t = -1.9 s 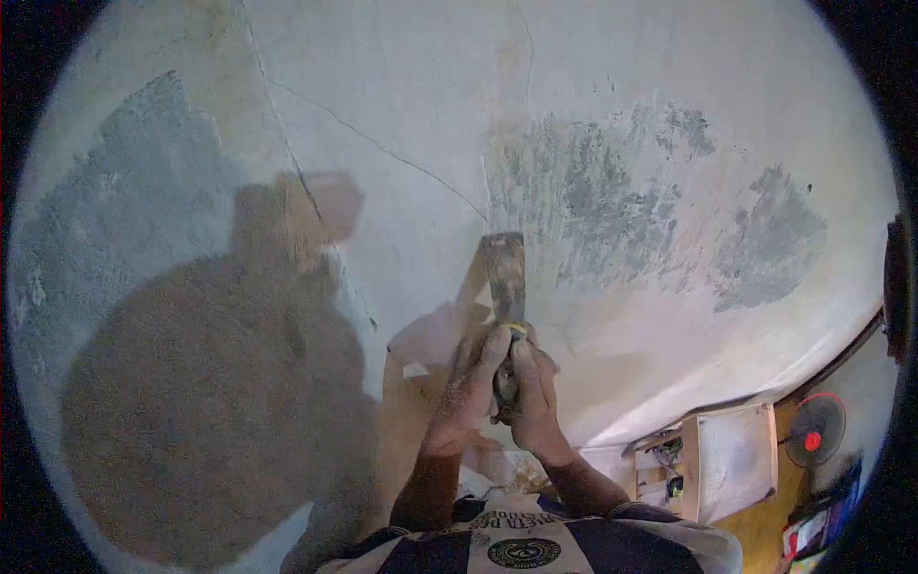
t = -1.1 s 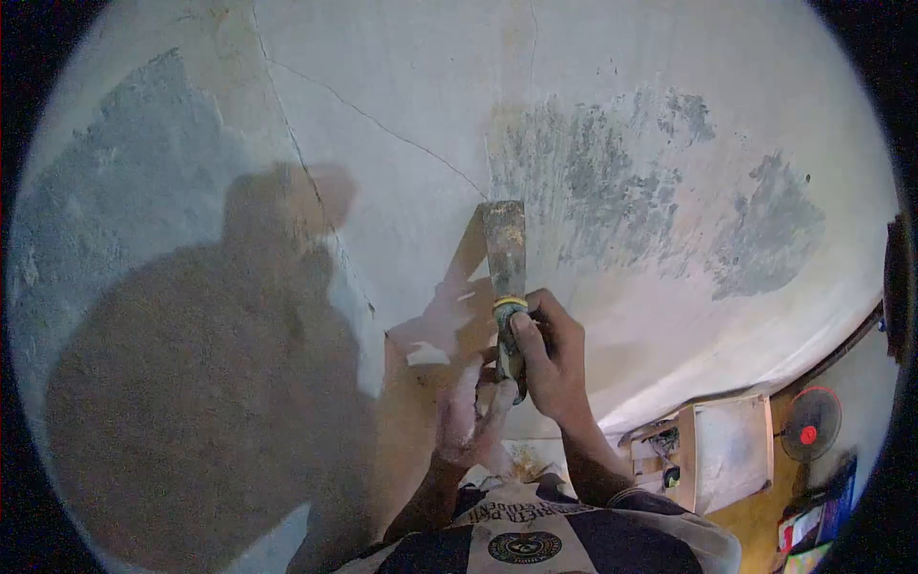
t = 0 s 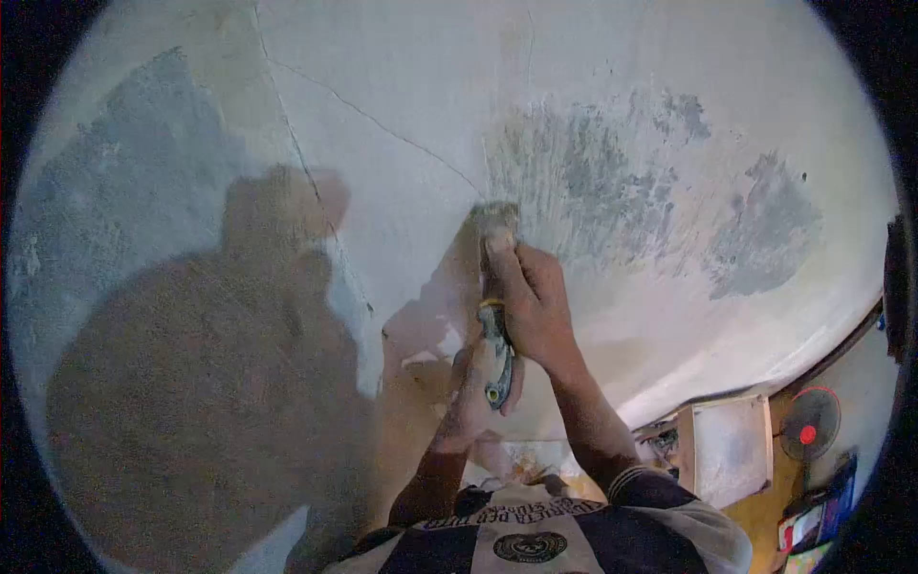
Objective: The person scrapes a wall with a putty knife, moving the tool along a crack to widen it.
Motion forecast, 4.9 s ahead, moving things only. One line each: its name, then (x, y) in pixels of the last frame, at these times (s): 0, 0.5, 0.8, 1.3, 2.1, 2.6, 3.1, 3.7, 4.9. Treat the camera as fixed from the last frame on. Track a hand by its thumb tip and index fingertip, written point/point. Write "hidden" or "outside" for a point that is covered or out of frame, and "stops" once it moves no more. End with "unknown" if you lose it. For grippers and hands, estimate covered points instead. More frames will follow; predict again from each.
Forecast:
putty knife with blue and yellow handle: (493, 303) (502, 304) (497, 302) (499, 302) (498, 282) (491, 273) (491, 276) (494, 276) (498, 266)
left hand: (479, 346)/(514, 362) (492, 342)/(518, 352) (487, 338)/(519, 354) (482, 337)/(520, 358) (481, 326)/(518, 348) (475, 320)/(507, 332) (475, 315)/(510, 334) (476, 321)/(513, 346) (485, 317)/(516, 317)
right hand: (498, 243)/(503, 278) (503, 245)/(508, 285) (498, 238)/(505, 279) (501, 244)/(504, 285) (497, 220)/(506, 269) (500, 210)/(501, 256) (499, 209)/(500, 254) (515, 388)/(497, 365) (503, 201)/(505, 242)

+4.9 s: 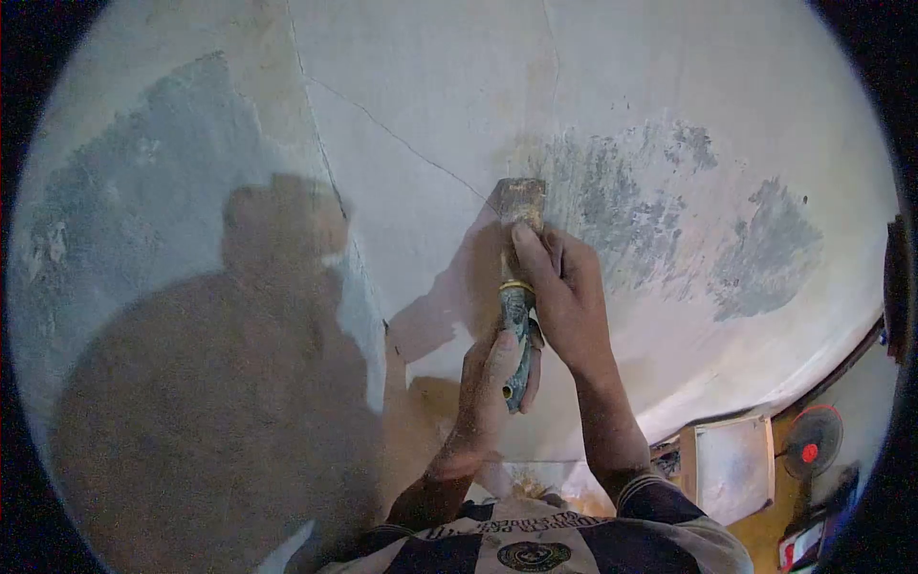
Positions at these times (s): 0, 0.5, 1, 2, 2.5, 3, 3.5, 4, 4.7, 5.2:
putty knife with blue and yellow handle: (518, 287) (514, 318) (513, 310) (504, 287) (503, 285) (505, 300) (514, 288) (520, 276) (515, 260) (519, 259)
left hand: (504, 335)/(532, 336) (504, 343)/(531, 355) (502, 339)/(529, 356) (497, 331)/(518, 343) (491, 320)/(517, 343) (493, 325)/(516, 341) (506, 318)/(533, 343) (507, 320)/(539, 345) (504, 295)/(536, 318) (505, 287)/(535, 309)
right hand: (527, 226)/(525, 265) (512, 255)/(508, 289) (515, 249)/(515, 273) (511, 220)/(512, 254) (509, 220)/(507, 254) (507, 233)/(511, 266) (511, 220)/(507, 256) (525, 208)/(512, 235) (519, 188)/(511, 222) (521, 188)/(511, 212)

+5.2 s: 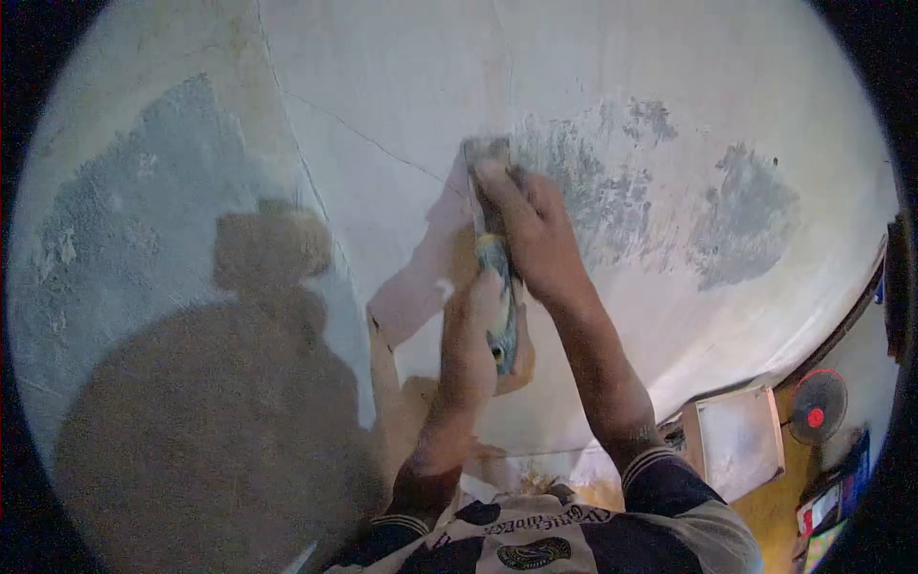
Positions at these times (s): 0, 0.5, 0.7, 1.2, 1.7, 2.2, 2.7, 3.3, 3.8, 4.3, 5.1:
putty knife with blue and yellow handle: (492, 241) (510, 258) (515, 233) (542, 261) (544, 334) (594, 328) (596, 345) (536, 347) (505, 338) (514, 339) (507, 343)
left hand: (480, 267)/(512, 287) (494, 286)/(528, 303) (509, 268)/(540, 289) (533, 287)/(551, 302) (537, 355)/(555, 364) (590, 348)/(597, 349) (595, 364)/(603, 368) (533, 370)/(551, 376) (500, 366)/(519, 371) (509, 363)/(525, 357) (508, 370)/(521, 371)
right hand: (487, 175)/(482, 199) (509, 197)/(502, 226) (515, 166)/(507, 199) (547, 201)/(544, 236) (546, 299)/(539, 322) (603, 290)/(586, 312) (603, 309)/(588, 332) (538, 317)/(533, 336) (506, 302)/(502, 321) (512, 301)/(515, 323) (508, 306)/(507, 333)

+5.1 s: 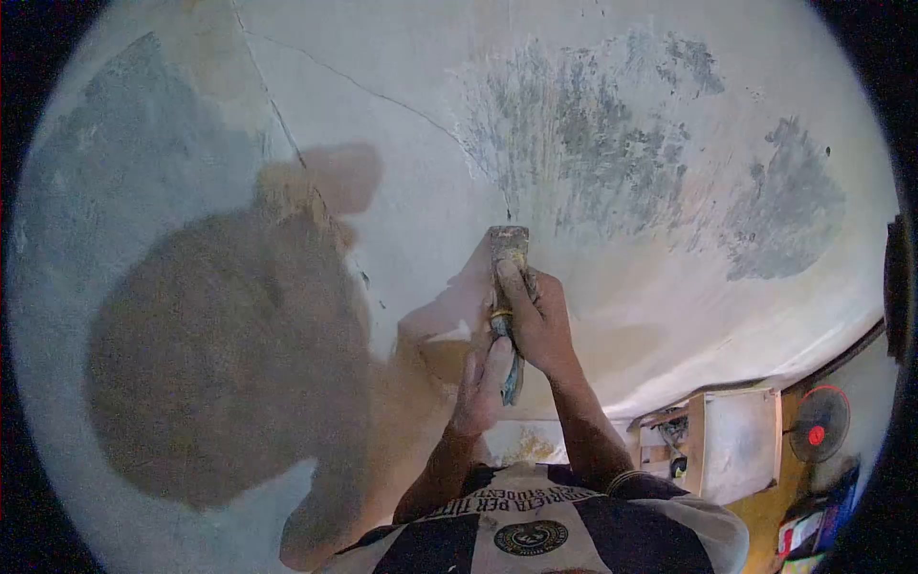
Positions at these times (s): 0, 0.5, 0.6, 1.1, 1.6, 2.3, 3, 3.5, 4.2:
putty knife with blue and yellow handle: (503, 313) (501, 298) (503, 312) (503, 311) (500, 293) (501, 298) (503, 301) (506, 288) (509, 306)
left hand: (501, 343)/(517, 345) (496, 331)/(517, 341) (497, 335)/(516, 346) (499, 341)/(515, 354) (489, 321)/(506, 330) (495, 322)/(507, 330) (492, 332)/(514, 353) (500, 324)/(515, 345) (501, 323)/(520, 347)
right hand: (506, 271)/(504, 300) (502, 250)/(503, 289) (505, 258)/(506, 298) (503, 261)/(505, 297) (505, 241)/(508, 283) (503, 237)/(502, 280) (507, 253)/(500, 283) (511, 237)/(511, 282) (515, 239)/(510, 284)

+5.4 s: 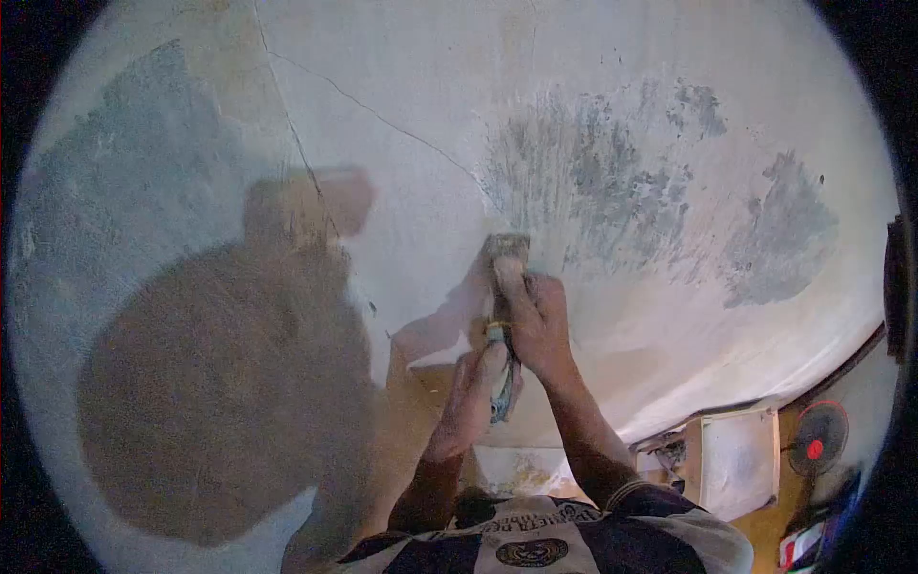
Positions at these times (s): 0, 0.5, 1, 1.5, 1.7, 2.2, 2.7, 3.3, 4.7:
putty knife with blue and yellow handle: (499, 326) (500, 331) (498, 330) (499, 326) (497, 307) (502, 309) (499, 325) (488, 315) (484, 318)
left hand: (496, 348)/(514, 374) (500, 341)/(516, 352) (501, 334)/(515, 350) (492, 347)/(511, 366) (492, 335)/(510, 352) (494, 318)/(515, 337) (490, 327)/(511, 346) (479, 332)/(505, 366) (474, 334)/(494, 353)
right hand: (504, 268)/(506, 309) (505, 262)/(506, 306) (503, 272)/(492, 311) (508, 261)/(496, 312) (508, 245)/(497, 289) (509, 244)/(508, 292) (506, 259)/(505, 304) (496, 245)/(499, 296) (490, 258)/(493, 302)

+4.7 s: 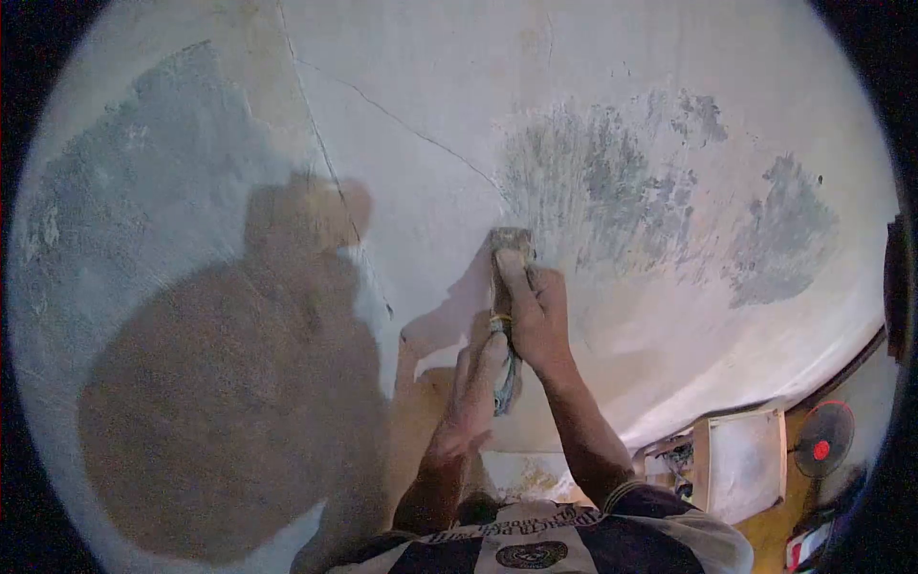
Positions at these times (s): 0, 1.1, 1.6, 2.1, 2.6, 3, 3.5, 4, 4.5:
putty knife with blue and yellow handle: (502, 319) (501, 316) (500, 316) (501, 300) (504, 305) (504, 310) (503, 301) (503, 301) (537, 368)
left hand: (493, 334)/(511, 353) (493, 345)/(504, 350) (490, 331)/(513, 344) (490, 325)/(514, 340) (492, 330)/(516, 353) (491, 327)/(518, 354) (488, 319)/(516, 333) (495, 317)/(516, 332) (527, 381)/(534, 398)
right hand: (508, 261)/(510, 303) (505, 254)/(507, 294) (505, 244)/(501, 288) (500, 236)/(502, 284) (503, 244)/(497, 272) (507, 241)/(500, 278) (505, 229)/(504, 280) (507, 231)/(513, 282) (528, 349)/(520, 346)

